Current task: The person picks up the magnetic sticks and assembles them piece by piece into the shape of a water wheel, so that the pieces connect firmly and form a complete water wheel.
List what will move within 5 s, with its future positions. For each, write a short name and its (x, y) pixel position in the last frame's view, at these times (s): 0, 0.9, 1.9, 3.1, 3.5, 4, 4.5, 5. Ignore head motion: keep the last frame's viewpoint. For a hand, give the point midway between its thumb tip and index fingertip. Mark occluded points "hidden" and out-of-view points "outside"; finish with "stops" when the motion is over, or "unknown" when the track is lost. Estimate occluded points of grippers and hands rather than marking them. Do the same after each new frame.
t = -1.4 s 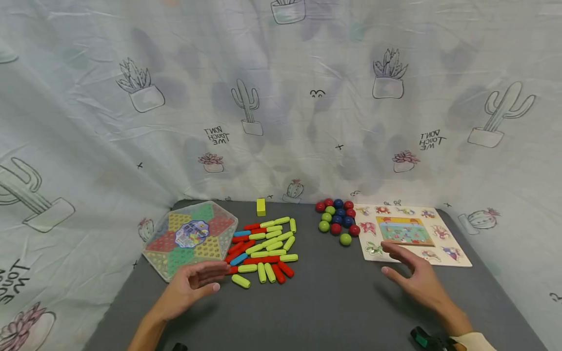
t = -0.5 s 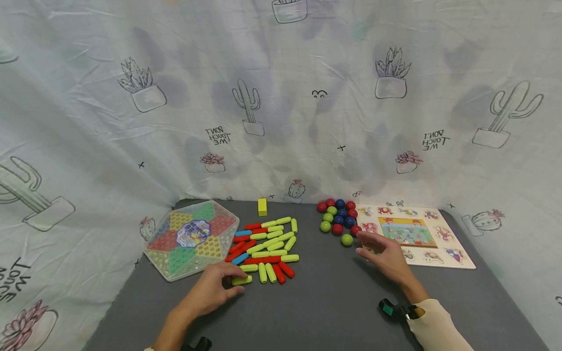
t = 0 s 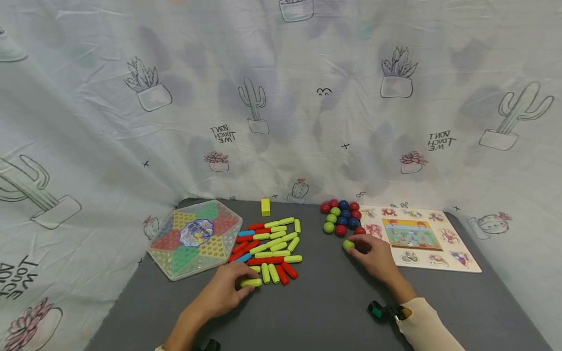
green magnetic ball: (349, 245) (332, 290) (333, 292) (331, 296) (331, 294) (331, 294) (327, 290) (322, 281)
lime green magnetic stick: (251, 283) (322, 298) (326, 310) (329, 317) (331, 317) (332, 316) (338, 310) (330, 287)
red magnetic stick: (290, 270) (290, 270) (292, 272) (318, 302) (315, 303) (316, 305) (320, 310) (322, 298)
red magnetic stick: (282, 275) (282, 275) (282, 275) (282, 275) (278, 285) (294, 282) (314, 293) (311, 289)
left hand: (254, 288) (323, 303) (291, 268) (318, 303) (280, 283) (294, 290) (315, 300) (313, 296)
right hand: (346, 248) (334, 289) (332, 295) (329, 298) (331, 298) (330, 298) (329, 291) (319, 308)

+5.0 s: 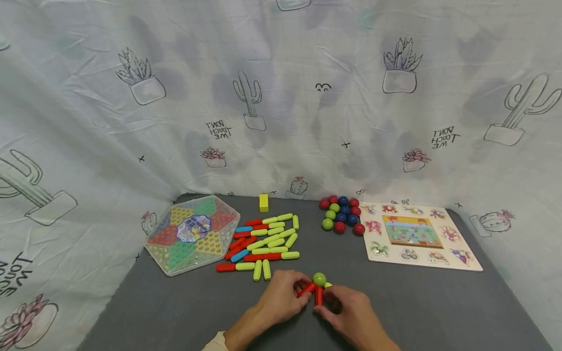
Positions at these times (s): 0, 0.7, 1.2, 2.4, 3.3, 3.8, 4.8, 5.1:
lime green magnetic stick: (328, 286) (332, 280) (328, 277) (331, 278) (328, 278) (329, 279) (326, 271) (325, 270)
red magnetic stick: (319, 296) (326, 295) (326, 294) (329, 295) (329, 295) (329, 294) (331, 284) (327, 283)
red magnetic stick: (306, 290) (313, 299) (315, 301) (316, 303) (317, 305) (317, 306) (325, 300) (321, 295)
lime green magnetic stick: (267, 269) (267, 273) (278, 274) (304, 291) (301, 298) (301, 299) (308, 300) (307, 298)
lime green magnetic stick: (257, 270) (257, 270) (257, 270) (257, 270) (272, 274) (287, 277) (299, 286) (299, 286)
lime green magnetic stick: (245, 266) (245, 266) (245, 266) (245, 266) hidden hidden (275, 272) (276, 272)
left hand: (310, 294) (271, 273) (278, 279) (303, 297) (267, 281) (287, 282) (283, 273) (277, 276)
right hand: (316, 307) (323, 303) (324, 301) (326, 299) (327, 300) (327, 299) (332, 289) (321, 302)

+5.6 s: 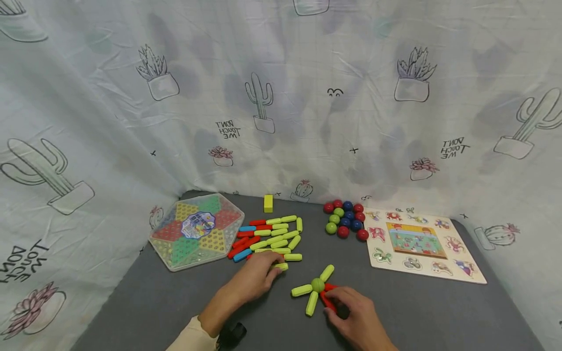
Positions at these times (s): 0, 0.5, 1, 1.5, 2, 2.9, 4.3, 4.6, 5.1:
green magnetic ball: (318, 285) (313, 291) (315, 292) (313, 292) (313, 296) hidden hidden hidden hidden
lime green magnetic stick: (327, 273) (319, 276) (326, 280) (327, 295) (327, 307) (324, 311) (307, 324) (301, 328) hidden
red magnetic stick: (330, 288) (328, 290) (327, 296) (319, 313) (312, 318) (307, 322) hidden hidden hidden
red magnetic stick: (328, 301) (325, 307) (325, 312) (306, 317) hidden hidden hidden hidden hidden
lime green magnetic stick: (312, 303) (310, 312) (307, 311) hidden hidden hidden (299, 273) (307, 274) (308, 274)
lime green magnetic stick: (302, 291) (298, 301) (300, 296) (299, 284) (299, 273) (302, 274) (315, 281) (320, 286) (321, 287)
lime green magnetic stick: (281, 266) (302, 283) (306, 280) (315, 274) (320, 281) (322, 284) (324, 303) (322, 308) (322, 309)
red magnetic ball: (362, 235) (362, 235) (362, 235) (362, 235) (362, 235) (348, 254) (342, 308) (340, 321) (338, 324)
left hand: (282, 271) (303, 285) (303, 280) (314, 295) (314, 301) (312, 303) stops
right hand: (323, 308) (321, 311) (331, 296) (320, 312) (362, 251) (349, 255) (352, 238) (346, 231) (338, 239)

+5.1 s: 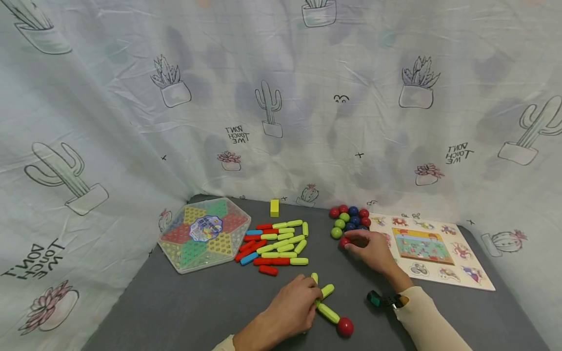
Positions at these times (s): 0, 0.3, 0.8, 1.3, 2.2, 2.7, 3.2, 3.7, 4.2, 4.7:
red magnetic stick: hidden hidden hidden hidden (303, 275) (310, 276) (311, 277) (312, 279) (313, 280) (313, 285)
lime green magnetic stick: (314, 278) (315, 278) (317, 280) (317, 282) (321, 286) (324, 289) (327, 289) (329, 290) (323, 299) (322, 301)
lime green magnetic stick: (328, 291) (327, 291) (328, 295) (328, 297) (328, 303) (327, 307) (326, 309) (328, 311) (319, 316) (318, 317)
lime green magnetic stick: (328, 313) (327, 314) (324, 316) (322, 318) (318, 320) (312, 321) (307, 322) (306, 325) (297, 328) hidden
red magnetic ball: (345, 328) (344, 328) (339, 334) (333, 337) (325, 341) (315, 342) (305, 338) (304, 338) (292, 341) (292, 342)
red magnetic ball: (345, 242) (339, 269) (341, 288) (343, 294) (346, 305) (345, 314) (341, 319) (339, 319) (331, 331) (332, 333)
dark blue magnetic ball: (362, 230) (362, 230) (362, 230) (362, 230) (362, 230) (361, 228) (351, 265) (340, 287) (338, 298) (338, 302)
left hand: (317, 309) (315, 310) (314, 309) (313, 307) (314, 306) (313, 306) (319, 297) (323, 298) (309, 304) (307, 307)
right hand: (343, 243) (338, 267) (339, 286) (342, 294) (367, 230) (362, 228) (351, 265) (340, 288) (341, 289) (354, 230)

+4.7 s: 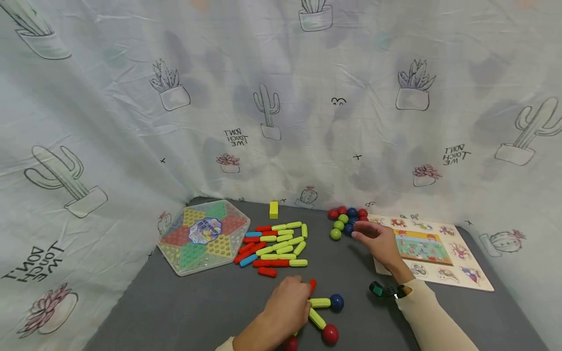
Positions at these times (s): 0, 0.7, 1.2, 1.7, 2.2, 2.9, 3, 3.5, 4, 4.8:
red magnetic stick: hidden (313, 282) (313, 284) (313, 286) (313, 288) (317, 291) (317, 291) (319, 295) (327, 297) (323, 301)
red magnetic stick: (312, 287) (322, 299) (327, 299) (324, 300) (321, 303) (323, 309) (322, 308) (322, 312) (324, 318) (321, 320)
lime green magnetic stick: (321, 302) (319, 315) (321, 319) (319, 319) (314, 319) (313, 322) (313, 322) (310, 324) (307, 328) (304, 330)
lime green magnetic stick: (317, 319) (306, 324) (303, 328) (301, 328) (298, 327) (296, 330) (295, 329) hidden hidden hidden
red magnetic ball: (291, 343) (277, 321) (268, 306) (267, 305) hidden hidden hidden (268, 292) (275, 286) (272, 287)
red magnetic ball: (330, 334) (305, 344) (302, 342) (300, 342) (295, 342) (291, 341) (291, 341) (287, 339) hidden hidden
dark blue magnetic ball: (336, 303) (333, 331) (330, 332) (328, 334) (325, 337) (322, 342) (321, 342) (316, 344) (307, 344) (303, 346)
dark blue magnetic ball: (349, 229) (350, 237) (342, 284) (338, 299) (337, 305) (339, 313) (339, 313) (338, 321) (336, 329) (333, 333)
green magnetic ball: (335, 234) (335, 234) (335, 234) (335, 234) (335, 234) (335, 234) (335, 234) (336, 237) (340, 273) (337, 298)
left hand: (306, 309) (307, 309) (320, 304) (318, 302) (305, 307) (308, 309) (308, 309) (309, 310) (319, 304) (315, 304)
right hand: (353, 231) (350, 238) (343, 285) (339, 300) (341, 290) (340, 234) (339, 233) (335, 237) (341, 272) (338, 299)

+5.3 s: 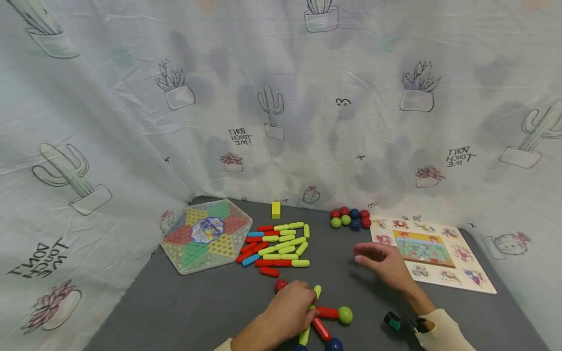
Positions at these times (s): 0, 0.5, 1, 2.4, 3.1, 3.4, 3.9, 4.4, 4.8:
lime green magnetic stick: (317, 292) (324, 298) (326, 301) (327, 298) (340, 295) stops
red magnetic stick: (328, 313) (330, 321) (329, 324) (327, 326) (345, 319) stops
red magnetic stick: (321, 330) (318, 333) (315, 332) (313, 336) (333, 329) stops
lime green magnetic stick: (305, 335) (299, 337) hidden hidden (316, 325) stops
red magnetic ball: (281, 286) (292, 280) (297, 277) (298, 276) (310, 274) (311, 275) (311, 275) (311, 275) hidden
red magnetic ball: hidden hidden hidden (274, 303) (288, 307) (294, 308) stops
dark blue magnetic ball: (299, 348) hidden hidden hidden (305, 341) stops
green magnetic ball: (345, 315) (347, 330) (346, 335) (342, 339) (362, 329) stops
red magnetic ball: (366, 223) (366, 223) (365, 223) (338, 291) (350, 287) (350, 284) (350, 284) (347, 280) (344, 279)
lime green magnetic stick: (300, 263) (300, 263) (300, 263) (300, 263) (300, 263) (300, 264) (299, 266) (323, 259) (327, 271)
left hand: (315, 316) (316, 318) (318, 319) (322, 309) (330, 312) (320, 283) (299, 268) (322, 262) (329, 275)
right hand: (355, 256) (370, 221) (366, 219) (338, 291) (356, 285) (364, 287) (361, 289) (351, 286) (342, 280)

